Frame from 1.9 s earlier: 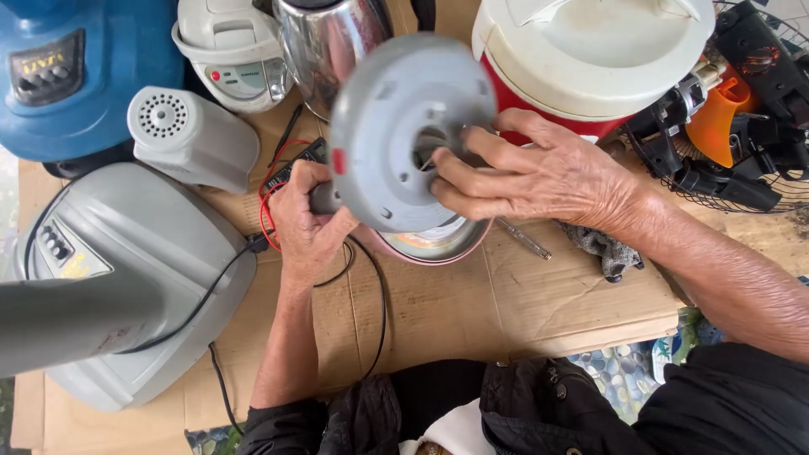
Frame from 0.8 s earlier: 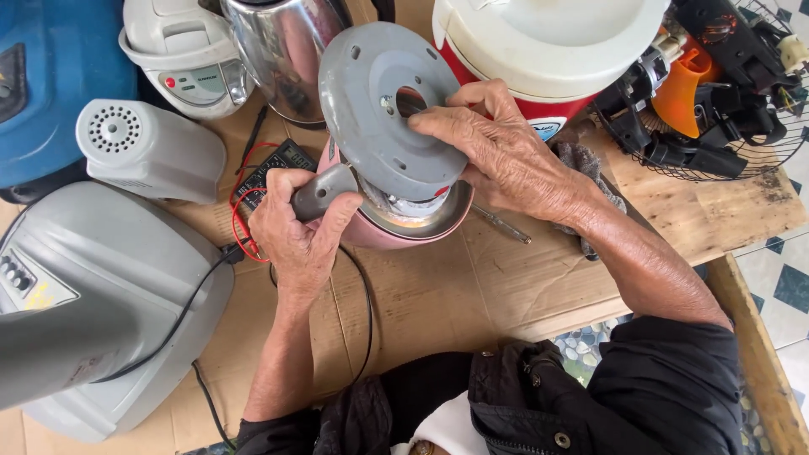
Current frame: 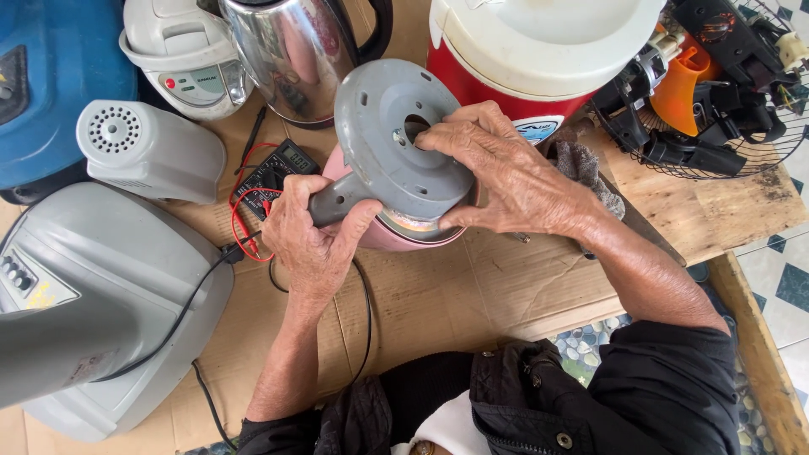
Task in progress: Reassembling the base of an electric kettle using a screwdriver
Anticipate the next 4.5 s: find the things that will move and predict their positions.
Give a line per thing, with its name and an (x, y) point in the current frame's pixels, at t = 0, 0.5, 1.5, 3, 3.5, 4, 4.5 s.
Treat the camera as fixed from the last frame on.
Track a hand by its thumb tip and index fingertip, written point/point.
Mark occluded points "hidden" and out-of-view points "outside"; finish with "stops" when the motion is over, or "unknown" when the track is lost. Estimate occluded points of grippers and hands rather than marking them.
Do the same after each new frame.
round gray kettle base cover: (404, 134) (399, 116) (393, 94) (401, 159) (385, 157) (374, 163) (382, 159)
pink electric kettle body: (394, 225) (401, 214) (400, 209) (382, 219) (369, 221) stops
left hand: (378, 204)/(326, 191) (371, 202)/(324, 191) (367, 204)/(319, 190) (360, 201)/(313, 186) (333, 191)/(295, 185) (325, 195)/(289, 189) (339, 223)/(299, 144)
right hand: (442, 230)/(421, 138) (447, 205)/(414, 134) (462, 155)/(418, 116) (429, 207)/(402, 173) (393, 191)/(351, 122) (358, 207)/(338, 123) (390, 151)/(359, 102)

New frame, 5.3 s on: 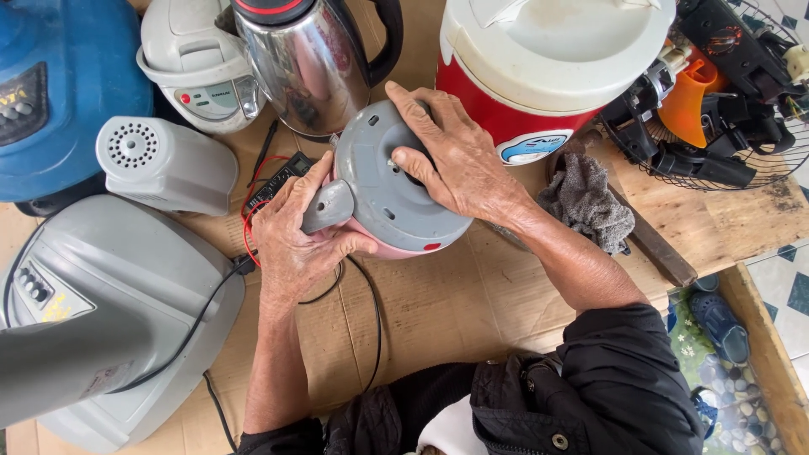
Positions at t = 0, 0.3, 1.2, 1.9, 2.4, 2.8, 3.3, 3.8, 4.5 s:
round gray kettle base cover: (402, 174) (403, 171) (388, 141) (372, 135) (357, 131) (377, 145) (404, 171) (375, 211) (400, 253)
pink electric kettle body: (382, 235) (384, 233) (378, 218) (370, 222) (362, 218) (378, 224) (384, 227) (366, 241) (381, 211)
left hand: (387, 244)/(330, 155) (392, 245)/(332, 152) (395, 227)/(327, 125) (384, 218)/(323, 133) (374, 224)/(326, 144) (379, 238)/(331, 166) (389, 261)/(354, 201) (363, 276)/(322, 243) (440, 304)/(355, 267)
right hand: (395, 152)/(393, 86) (394, 139)/(393, 83) (386, 220)/(379, 148) (377, 215)/(361, 137) (371, 193)/(341, 135) (402, 114)/(383, 91) (424, 117)/(416, 104) (371, 155)/(366, 123) (421, 200)/(395, 164)

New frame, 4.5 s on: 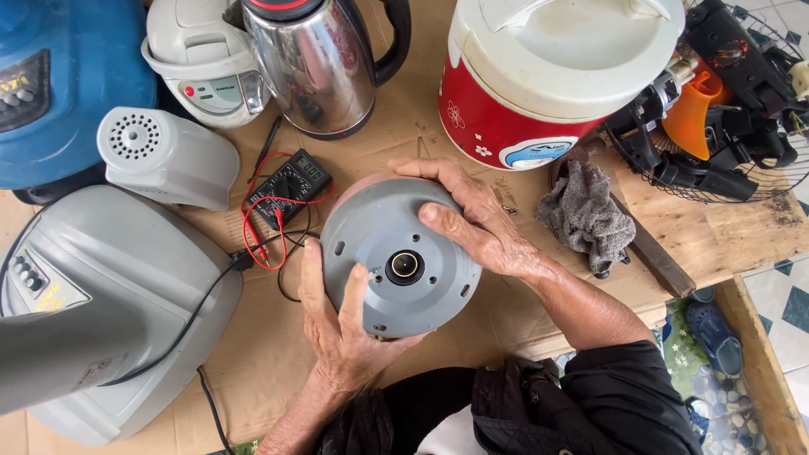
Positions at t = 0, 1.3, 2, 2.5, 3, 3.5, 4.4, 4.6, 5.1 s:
round gray kettle base cover: (402, 258) (402, 267) (378, 204) (383, 146) (397, 190) (412, 215) stops
pink electric kettle body: (384, 215) (381, 207) (407, 240) (407, 213) (397, 197) stops
left hand: (440, 310)/(357, 271) (435, 312)/(366, 292) (425, 294)/(330, 218) (416, 245)/(335, 150) (414, 278)/(363, 199) (429, 281)/(383, 236) (433, 292)/(383, 228) (432, 295)/(378, 233) (430, 293)/(377, 232)
right hand: (425, 206)/(400, 169) (440, 212)/(401, 185) (482, 119)/(418, 113) (488, 54)/(433, 49) (467, 114)/(427, 107) (478, 140)/(445, 130) (485, 197)/(465, 144) (472, 189)/(453, 141) (474, 169)/(451, 128)

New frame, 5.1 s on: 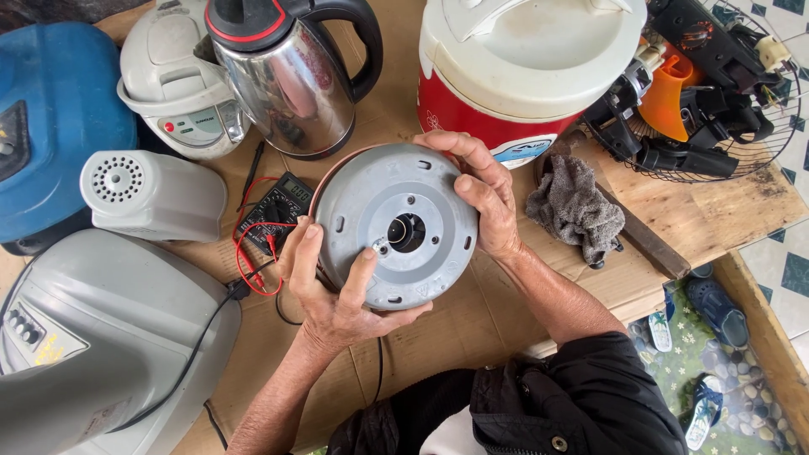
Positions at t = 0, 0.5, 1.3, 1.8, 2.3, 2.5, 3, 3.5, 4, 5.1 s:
round gray kettle base cover: (399, 227) (396, 228) (394, 231) (396, 228) (395, 236) (394, 237) (390, 233) (385, 225) (389, 221) (432, 240)
pink electric kettle body: (386, 210) (386, 213) (393, 221) (395, 224) (394, 232) (393, 232) (385, 224) (381, 219) (387, 218) (426, 229)
left hand: (429, 305)/(369, 251) (428, 305)/(363, 254) (431, 307)/(364, 256) (427, 315)/(366, 247) (423, 323)/(365, 260) (418, 320)/(366, 259) (417, 309)/(360, 257) (412, 305)/(354, 243) (416, 307)/(366, 229) (445, 320)/(359, 225)
right hand: (459, 180)/(432, 141) (447, 178)/(420, 143) (440, 176)/(410, 148) (441, 181)/(417, 143) (441, 190)/(406, 151) (442, 192)/(405, 151) (435, 196)/(400, 146) (430, 185)/(402, 136) (436, 174)/(410, 130) (489, 205)/(455, 158)

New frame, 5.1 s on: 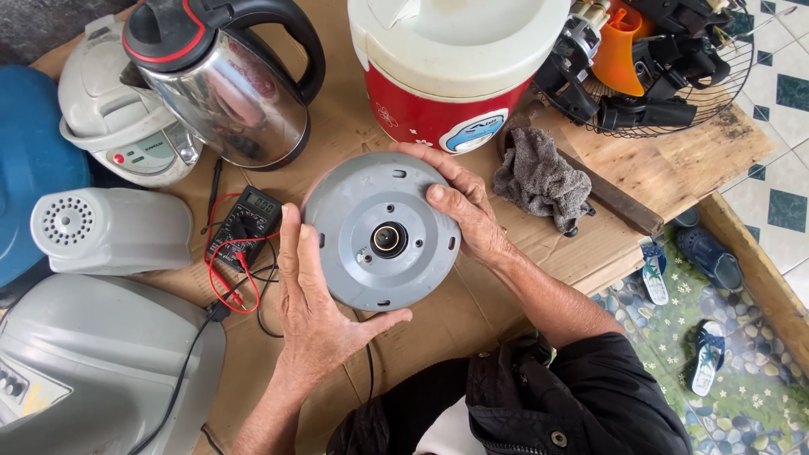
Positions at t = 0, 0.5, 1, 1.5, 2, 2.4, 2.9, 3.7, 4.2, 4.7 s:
round gray kettle base cover: (384, 233) (384, 232) (389, 235) (386, 237) (389, 231) (375, 222) (365, 222) (360, 222) (355, 223) (359, 211)
pink electric kettle body: (377, 222) (378, 223) (379, 222) (379, 226) (384, 226) (373, 223) (363, 223) (358, 224) (353, 226) (355, 218)
left hand: (415, 310)/(305, 229) (402, 316)/(308, 220) (407, 312)/(321, 225) (412, 312)/(315, 232) (413, 311)/(316, 223) (393, 293)/(299, 216) (404, 317)/(289, 220) (394, 294)/(322, 225) (395, 288)/(306, 230) (398, 288)/(319, 215)
right hand: (431, 189)/(397, 146) (437, 203)/(409, 149) (439, 213)/(411, 150) (436, 201)/(408, 153) (436, 186)/(407, 145) (418, 174)/(384, 136) (394, 186)/(374, 127) (382, 189)/(358, 131) (375, 187)/(354, 132) (380, 175)/(361, 124)

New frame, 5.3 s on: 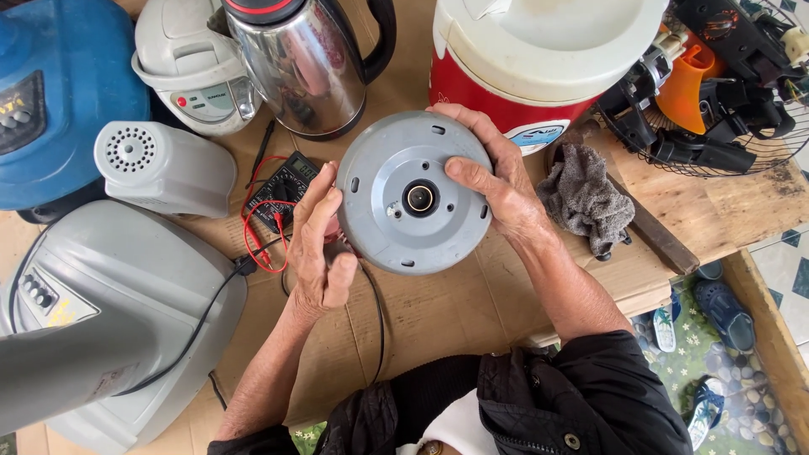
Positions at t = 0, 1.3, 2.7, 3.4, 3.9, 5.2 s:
round gray kettle base cover: (415, 193) (424, 182) (417, 170) (425, 159) (423, 164) (435, 164)
pink electric kettle body: (402, 205) (410, 196) (407, 185) (422, 175) (420, 176) (434, 178)
left hand: (346, 262)/(339, 192) (367, 241)/(337, 184) (351, 219)/(334, 187) (352, 191)/(366, 156) (360, 200)/(368, 163) (416, 187)/(401, 143)
right hand: (440, 164)/(433, 103) (451, 153)/(445, 98) (450, 143)/(449, 94) (461, 134)/(465, 91) (465, 140)/(469, 97) (485, 143)/(485, 99)

